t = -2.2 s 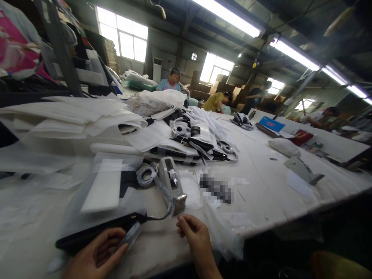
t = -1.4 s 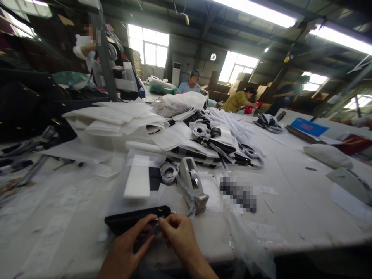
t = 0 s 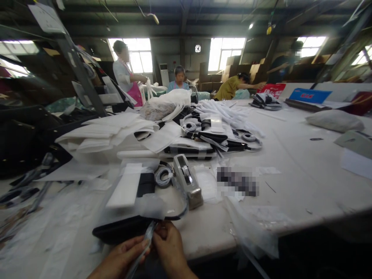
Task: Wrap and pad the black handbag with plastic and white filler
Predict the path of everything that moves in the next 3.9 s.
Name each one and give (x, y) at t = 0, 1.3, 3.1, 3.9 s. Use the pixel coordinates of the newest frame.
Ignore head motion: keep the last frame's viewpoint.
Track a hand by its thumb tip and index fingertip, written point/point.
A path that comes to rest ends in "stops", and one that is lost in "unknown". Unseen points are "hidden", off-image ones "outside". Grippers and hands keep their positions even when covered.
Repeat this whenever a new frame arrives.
black handbag in plastic wrap with white padding: (129, 200) (129, 200) (113, 221) (111, 220)
translucent plastic wrapping strip: (148, 234) (147, 241) (160, 175) (153, 206)
left hand: (150, 239)/(154, 241) (132, 256)/(138, 251) (115, 248)/(122, 220) (129, 231)/(141, 216)
right hand: (149, 232)/(155, 229) (163, 234)/(165, 224) (162, 186)/(162, 181) (160, 233)/(153, 223)

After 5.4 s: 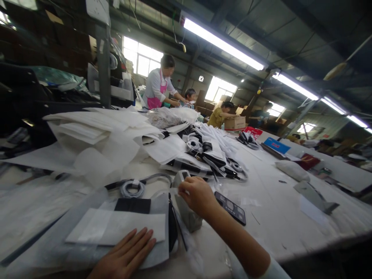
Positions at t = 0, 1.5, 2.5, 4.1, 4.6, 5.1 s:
translucent plastic wrapping strip: (160, 217) (159, 226) outside (162, 189) (156, 224) (158, 226)
right hand: (181, 193)/(179, 193) (193, 276)/(186, 267) outside (155, 198)/(149, 197) (152, 232)/(150, 230) (144, 271)/(147, 265)

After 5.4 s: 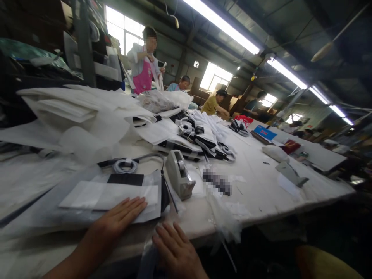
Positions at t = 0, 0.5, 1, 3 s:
translucent plastic wrapping strip: (149, 252) (144, 271) (147, 232) (148, 217)
left hand: (128, 217)/(147, 205) (130, 217)/(148, 204) (137, 210)/(148, 194) (138, 218)/(151, 205)
right hand: (160, 255)/(156, 238) (150, 256)/(140, 253) (136, 271)/(134, 271) (157, 224)/(150, 222)

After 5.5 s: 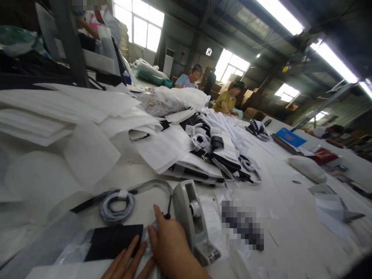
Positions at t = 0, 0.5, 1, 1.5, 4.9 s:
translucent plastic wrapping strip: (148, 244) (150, 250) (153, 256) (151, 261) (154, 241)
small piece of clear tape: hidden hidden hidden (214, 264) (147, 234)
right hand: (152, 230)/(156, 205) (214, 230)/(210, 229) (222, 242)/(216, 240) (219, 268)/(213, 269) (144, 254)/(149, 237)

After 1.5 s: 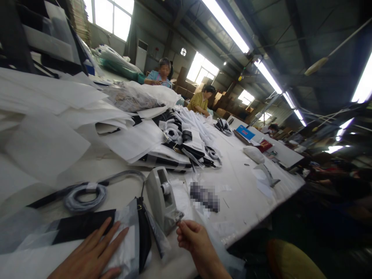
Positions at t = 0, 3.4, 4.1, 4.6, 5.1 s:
black handbag in plastic wrap with white padding: (76, 244) hidden (57, 264) (53, 268) outside
translucent plastic wrapping strip: (126, 236) (127, 219) (127, 230) (128, 233) (121, 235)
small piece of clear tape: (178, 221) (120, 215) (120, 216) hidden hidden
right hand: (180, 221)/(177, 226) (118, 228)/(122, 218) (121, 222)/(127, 217) (119, 208)/(117, 208) outside/(109, 255)

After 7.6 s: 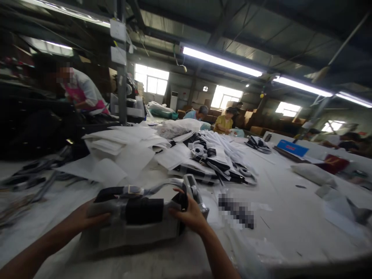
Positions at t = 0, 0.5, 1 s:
right hand: (171, 213)/(173, 192) (174, 215)/(177, 193) (176, 222)/(182, 190)

